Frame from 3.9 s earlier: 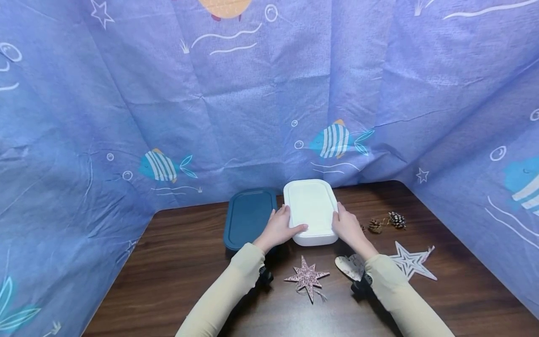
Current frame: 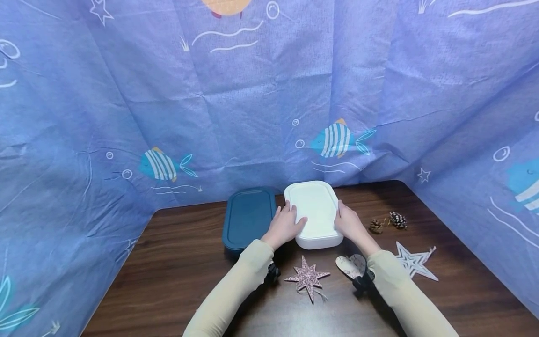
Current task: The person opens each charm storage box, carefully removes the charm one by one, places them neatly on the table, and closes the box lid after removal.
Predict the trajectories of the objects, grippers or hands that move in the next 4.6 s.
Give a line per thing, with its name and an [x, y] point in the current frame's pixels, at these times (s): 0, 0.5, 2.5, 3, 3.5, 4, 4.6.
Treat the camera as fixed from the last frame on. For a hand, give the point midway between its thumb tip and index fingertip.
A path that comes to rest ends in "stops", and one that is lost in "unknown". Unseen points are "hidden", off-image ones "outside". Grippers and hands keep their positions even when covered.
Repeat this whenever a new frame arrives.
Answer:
right hand: [341, 205] [339, 204] [324, 205] [323, 206] unknown

